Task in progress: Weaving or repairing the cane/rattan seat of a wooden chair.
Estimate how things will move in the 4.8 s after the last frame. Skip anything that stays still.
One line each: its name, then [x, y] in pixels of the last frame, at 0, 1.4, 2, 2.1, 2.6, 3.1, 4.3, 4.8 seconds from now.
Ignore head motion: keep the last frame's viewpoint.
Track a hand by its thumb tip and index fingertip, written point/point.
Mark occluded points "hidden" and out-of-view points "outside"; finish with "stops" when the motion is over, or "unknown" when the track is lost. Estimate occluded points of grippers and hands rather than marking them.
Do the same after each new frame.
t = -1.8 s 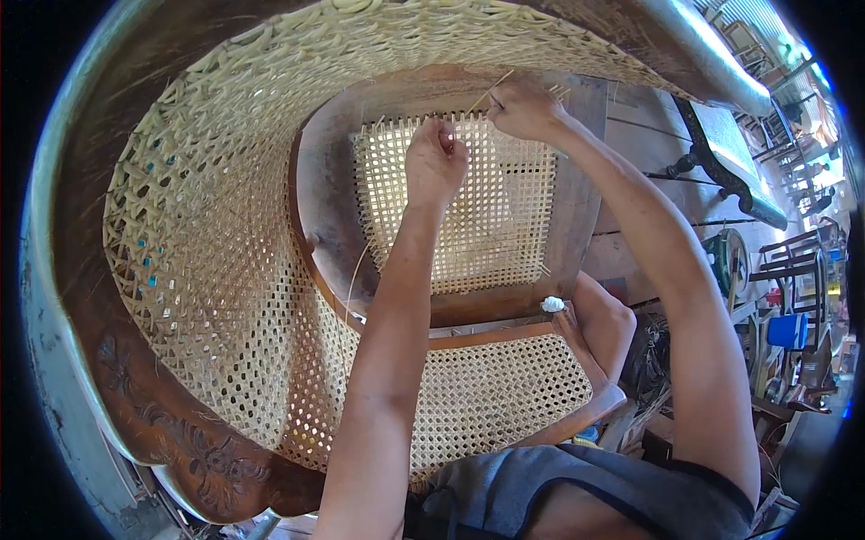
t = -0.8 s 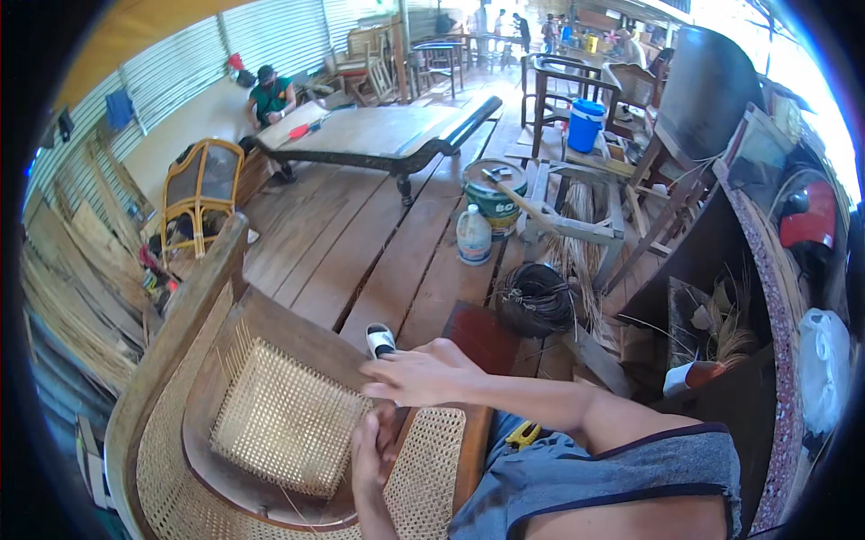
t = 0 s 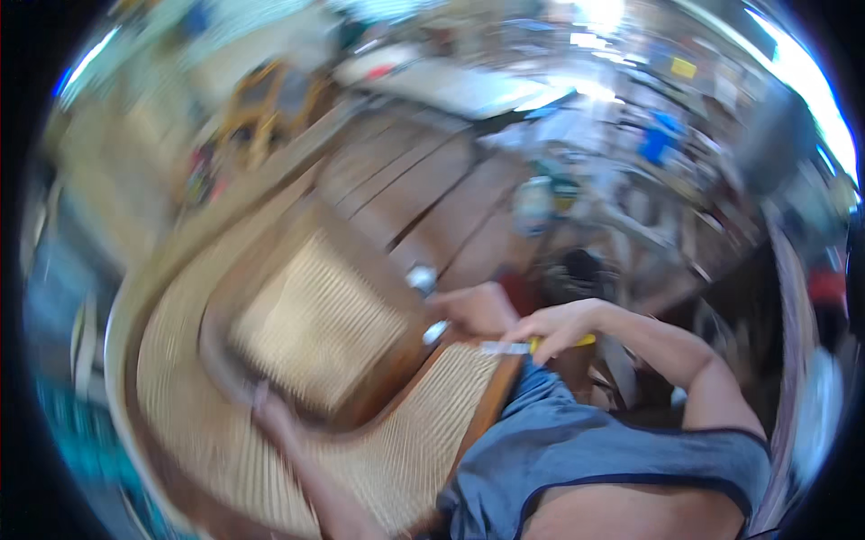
yellow utility knife: [543, 344] [338, 391] [480, 411] [511, 412] hidden hidden [495, 403] [495, 403]
slim metal weaving tool: [261, 394] [289, 392] [283, 395] [282, 398] [286, 389] [290, 395] [301, 345] [286, 369]
long thin cane strand: hidden hidden [332, 419] [331, 421] [334, 419] [337, 416] [316, 401] [288, 374]
left hand: [267, 389]/[266, 378] [297, 391]/[303, 396] [294, 387]/[301, 391] [295, 387]/[301, 389] [294, 384]/[302, 388] [298, 387]/[305, 393] [293, 381]/[292, 377] [283, 376]/[284, 378]
right hand: [537, 365]/[504, 357] [323, 392]/[323, 390] [531, 410]/[526, 396] [528, 407]/[527, 398] [296, 379]/[290, 379] [297, 380]/[294, 376] [302, 343]/[309, 347] [296, 364]/[299, 363]

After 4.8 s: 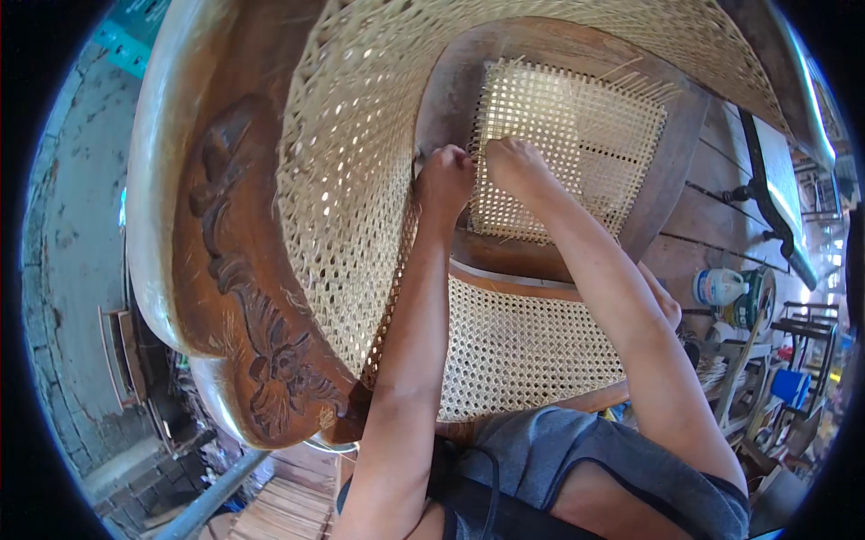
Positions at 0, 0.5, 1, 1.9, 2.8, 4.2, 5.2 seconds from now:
slim metal weaving tool: [477, 154] [485, 156] [532, 135] [495, 153] [498, 146] [474, 142] [647, 101]
long thin cane strand: [473, 159] [481, 160] [516, 140] [487, 156] [490, 149] [419, 228] [458, 185]
left hand: [466, 157]/[462, 157] [478, 159]/[473, 161] [504, 146]/[508, 143] [488, 159]/[482, 157] [485, 148]/[480, 148] [448, 177]/[447, 183] [560, 117]/[561, 118]
right hand: [496, 163]/[496, 164] [500, 158]/[503, 159] [539, 137]/[557, 153] [508, 156]/[515, 161] [516, 158]/[515, 159] [492, 148]/[490, 145] [617, 91]/[600, 99]

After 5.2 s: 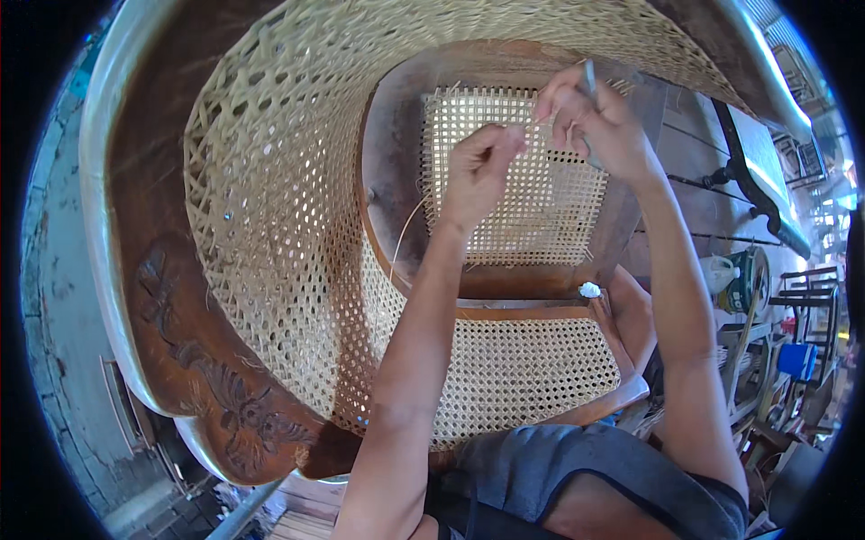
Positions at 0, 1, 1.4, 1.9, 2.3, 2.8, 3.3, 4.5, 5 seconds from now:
slim metal weaving tool: [591, 108] [469, 167] [477, 161] [486, 158] [465, 164] [467, 164] [472, 158] hidden hidden
long thin cane strand: [407, 227] [446, 171] [397, 248] [403, 237] [398, 238] [399, 240] [402, 240] [406, 229] [410, 219]
left hand: [503, 140]/[507, 139] [439, 176]/[434, 178] [458, 176]/[445, 172] [459, 162]/[460, 161] [452, 164]/[451, 170] [452, 167]/[449, 173] [464, 170]/[457, 167] [466, 154]/[459, 160] [468, 164]/[459, 160]
right hand: [555, 104]/[540, 114] [479, 163]/[489, 165] [484, 157]/[503, 160] [495, 157]/[506, 162] [484, 167]/[485, 168] [490, 166]/[488, 166] [487, 158]/[489, 156] [483, 155]/[484, 158] [523, 143]/[531, 151]

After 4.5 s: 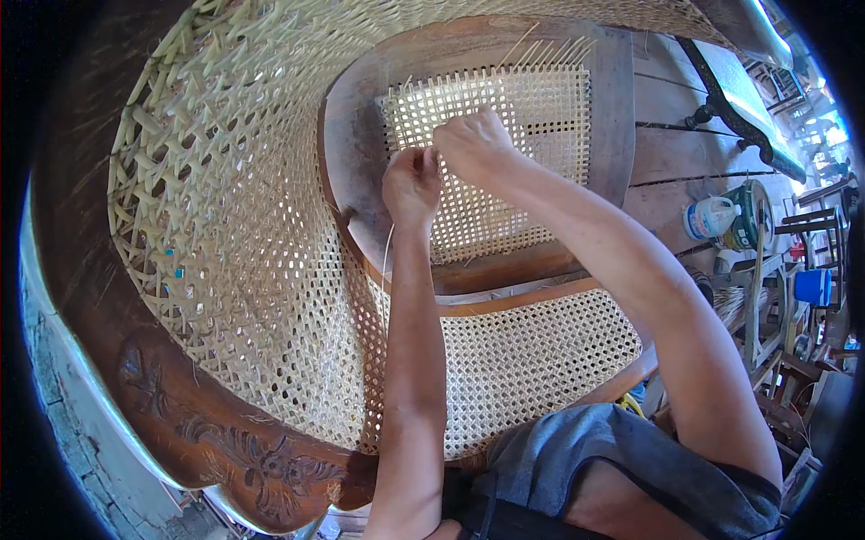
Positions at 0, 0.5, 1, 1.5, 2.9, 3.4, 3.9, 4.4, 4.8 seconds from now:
left hand: [433, 150]/[428, 158] [438, 160]/[428, 158] [428, 180]/[415, 183] [428, 179]/[417, 175] [438, 146]/[430, 148] [447, 142]/[437, 147] [471, 125]/[468, 120] [452, 139]/[451, 143] [450, 138]/[447, 142]
right hand: [451, 147]/[452, 150] [489, 125]/[500, 132] [442, 159]/[455, 156] [501, 95]/[493, 87] [479, 138]/[478, 137] [467, 133]/[473, 132] [500, 103]/[533, 104] [480, 131]/[481, 130] [472, 134]/[475, 130]

